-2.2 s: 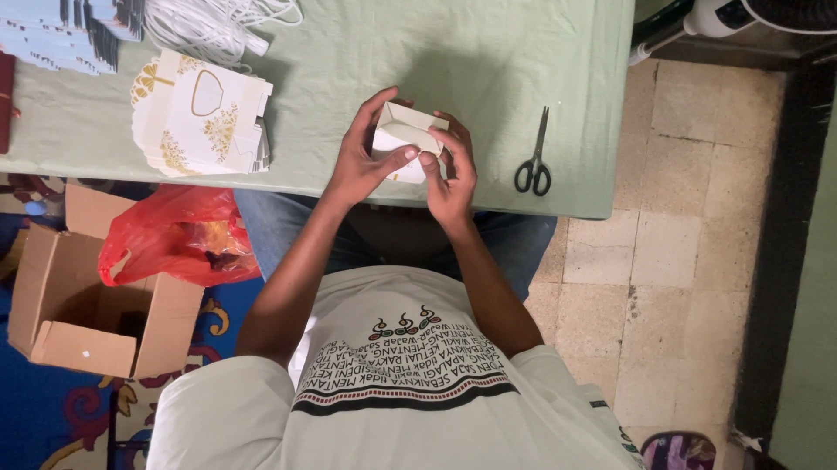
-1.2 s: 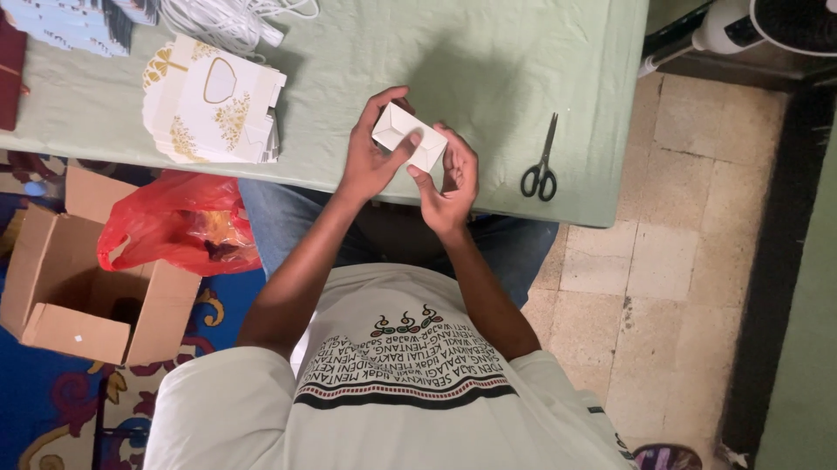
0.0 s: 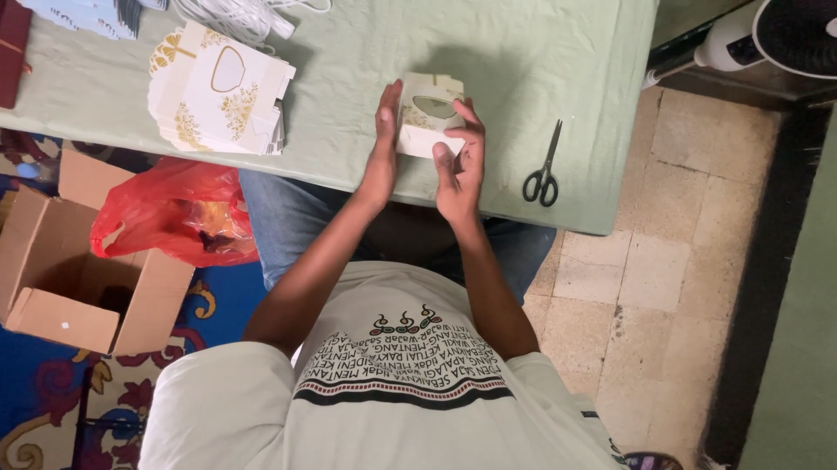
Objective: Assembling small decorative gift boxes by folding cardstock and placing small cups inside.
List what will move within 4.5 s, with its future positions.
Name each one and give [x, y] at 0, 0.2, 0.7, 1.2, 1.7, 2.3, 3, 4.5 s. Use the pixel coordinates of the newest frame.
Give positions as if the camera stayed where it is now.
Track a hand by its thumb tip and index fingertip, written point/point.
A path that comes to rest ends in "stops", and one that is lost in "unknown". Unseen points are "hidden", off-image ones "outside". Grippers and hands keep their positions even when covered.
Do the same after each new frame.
white and gold gift box: [430, 117] [422, 117] [433, 107] [445, 118] [446, 115] [444, 135] [446, 136] [460, 102]
left hand: [384, 110]/[397, 82] [400, 107]/[397, 92] [419, 129]/[390, 75] [418, 140]/[417, 83] [421, 143]/[423, 87] [417, 145]/[426, 103] [419, 146]/[431, 110] [442, 136]/[427, 86]
right hand: [442, 147]/[445, 135] [433, 149]/[433, 143] [471, 131]/[463, 106] [443, 140]/[468, 105] [428, 145]/[474, 96] [469, 154]/[500, 117] [467, 151]/[464, 128] [454, 129]/[505, 96]

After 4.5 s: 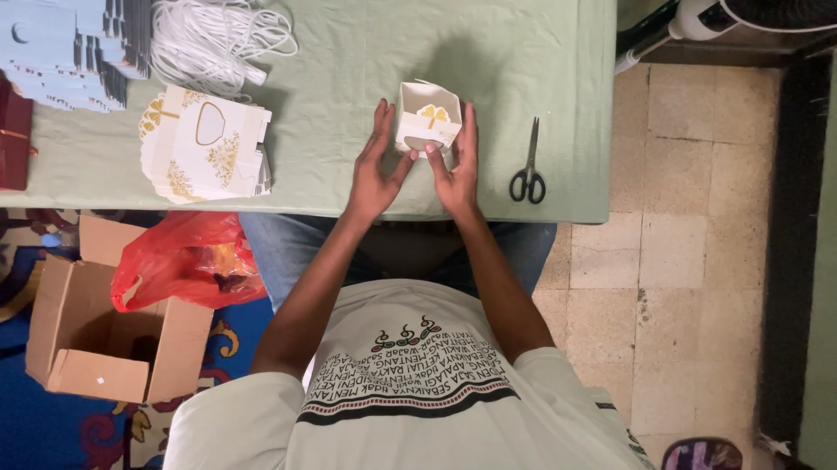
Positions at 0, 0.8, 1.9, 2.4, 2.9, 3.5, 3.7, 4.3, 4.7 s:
left hand: [415, 152]/[391, 108] [403, 142]/[412, 142] [390, 116]/[384, 108] [378, 125]/[377, 107] [394, 120]/[402, 102] [398, 112]/[396, 93] [409, 94]/[404, 80] [414, 98]/[409, 101] [415, 101]/[410, 101]
right hand: [426, 144]/[470, 104] [443, 140]/[439, 131] [445, 130]/[457, 146] [458, 128]/[465, 118] [443, 122]/[438, 98] [437, 117]/[453, 88] [449, 102]/[443, 102] [453, 101]/[446, 125] [443, 100]/[438, 117]

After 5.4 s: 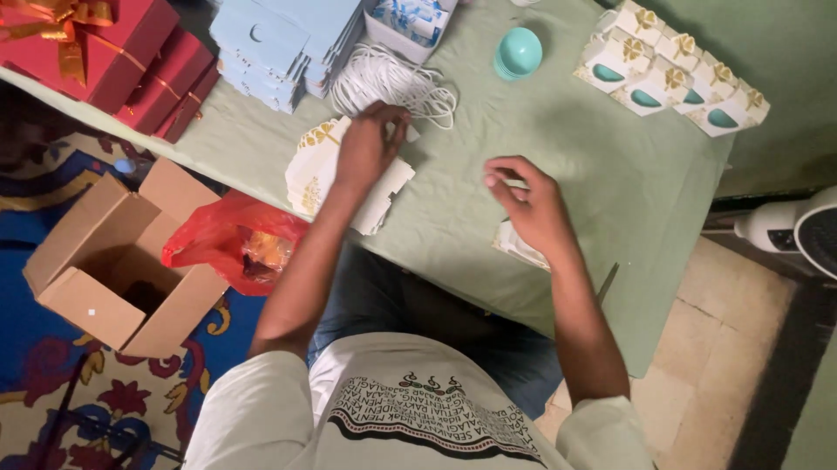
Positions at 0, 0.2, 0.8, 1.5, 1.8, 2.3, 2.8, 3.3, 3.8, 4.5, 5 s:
short white cord: hidden hidden hidden hidden [411, 84] [489, 102] [462, 117] [461, 127] [460, 127] [489, 122] [502, 133]
left hand: [408, 118]/[410, 118] [382, 111]/[387, 109] [379, 113]/[384, 108] [381, 102]/[384, 100] [400, 80]/[400, 82] [472, 105]/[482, 99] [425, 122]/[430, 110] [409, 125]/[416, 112] [419, 135]/[416, 116] [412, 127]/[408, 121] [409, 134]/[409, 128]
right hand: [489, 180]/[487, 165] [431, 147]/[427, 139] [401, 115]/[396, 102] [402, 107]/[398, 93] [424, 88]/[420, 80] [513, 108]/[511, 101] [502, 132]/[500, 127] [493, 142]/[488, 142] [485, 142]/[481, 141] [511, 129]/[508, 129] [550, 135]/[548, 131]

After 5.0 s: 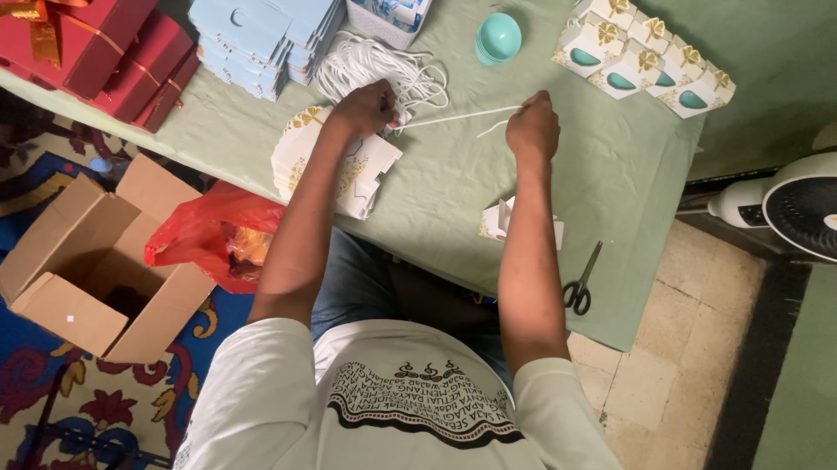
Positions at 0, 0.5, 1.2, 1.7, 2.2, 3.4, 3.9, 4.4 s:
white and gold gift box: [518, 223] [518, 223] [518, 223] [518, 223] [518, 223] [517, 240] [515, 245] [514, 260]
short white cord: [481, 114] [498, 111] [452, 215] [439, 246] [426, 224] [432, 226] stops
left hand: [390, 117]/[389, 111] [396, 109]/[403, 104] [454, 225]/[469, 218] [454, 265]/[457, 252] [473, 254]/[478, 247] [503, 245]/[511, 241] [498, 247]/[500, 243] [494, 252]/[496, 251]
right hand: [528, 113]/[525, 109] [528, 120]/[520, 118] [459, 264]/[462, 252] [466, 265]/[463, 257] [477, 249]/[477, 242] [523, 250]/[519, 248] [513, 257]/[509, 254] [524, 263]/[506, 258]

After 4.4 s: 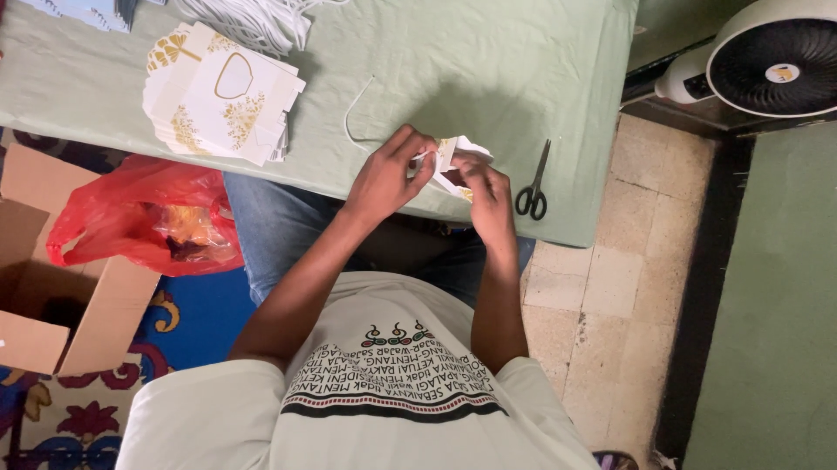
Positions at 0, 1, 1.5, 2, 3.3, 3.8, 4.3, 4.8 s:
white and gold gift box: [458, 164] [450, 168] [449, 169] [440, 162] [421, 166] [409, 168] [412, 159] [408, 165]
short white cord: [361, 145] [351, 151] [349, 150] [345, 147] [342, 157] [340, 157] [335, 157] [331, 159]
left hand: [430, 156]/[432, 154] [420, 163]/[430, 156] [424, 161]/[426, 162] [417, 162]/[424, 165] [399, 162]/[401, 153] [389, 166]/[392, 158] stops
right hand: [465, 161]/[446, 161] [439, 170]/[433, 166] [435, 168]/[429, 165] [434, 164]/[425, 161] [415, 168]/[397, 164] [393, 174]/[392, 164] [402, 164]/[404, 161] [399, 169]/[394, 155]

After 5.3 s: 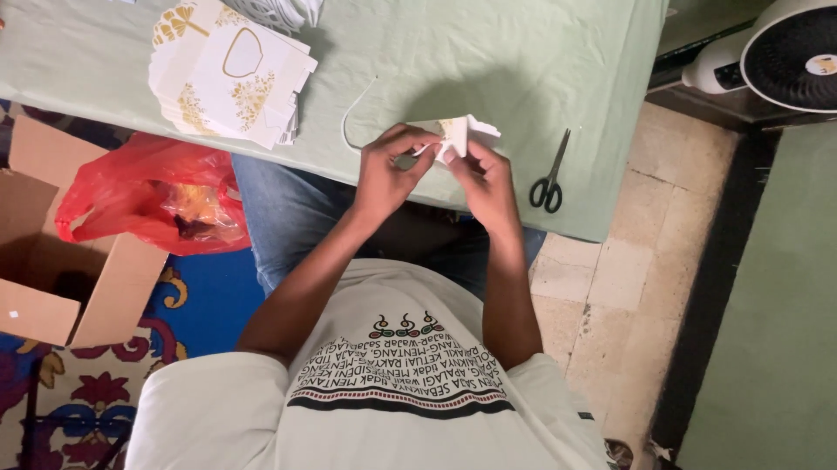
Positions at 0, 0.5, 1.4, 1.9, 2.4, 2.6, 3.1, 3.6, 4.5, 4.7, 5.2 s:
white and gold gift box: [450, 138] [455, 145] [453, 161] [443, 159] [438, 157] [434, 155] [422, 152] [410, 152] [424, 141] [422, 138] [420, 131]
short white cord: [352, 148] [356, 143] [353, 136] [347, 130] [345, 133] [347, 134] [344, 133] [344, 124] [377, 106] [383, 106] [380, 95]
left hand: [435, 146]/[443, 138] [440, 141]/[450, 141] [432, 145]/[436, 143] [421, 145]/[431, 151] [435, 147]/[440, 143] [426, 150]/[434, 148] [410, 151]/[411, 146] [386, 147]/[380, 149] [408, 138]/[414, 123] [409, 133]/[412, 129] [416, 129]/[420, 127]
right hand: [447, 151]/[441, 148] [455, 161]/[449, 163] [460, 151]/[447, 152] [437, 153]/[434, 158] [428, 148]/[431, 155] [428, 150]/[433, 155] [427, 159]/[427, 157] [431, 167]/[427, 165] [442, 136]/[441, 136] [452, 133]/[452, 134] [420, 132]/[435, 121]

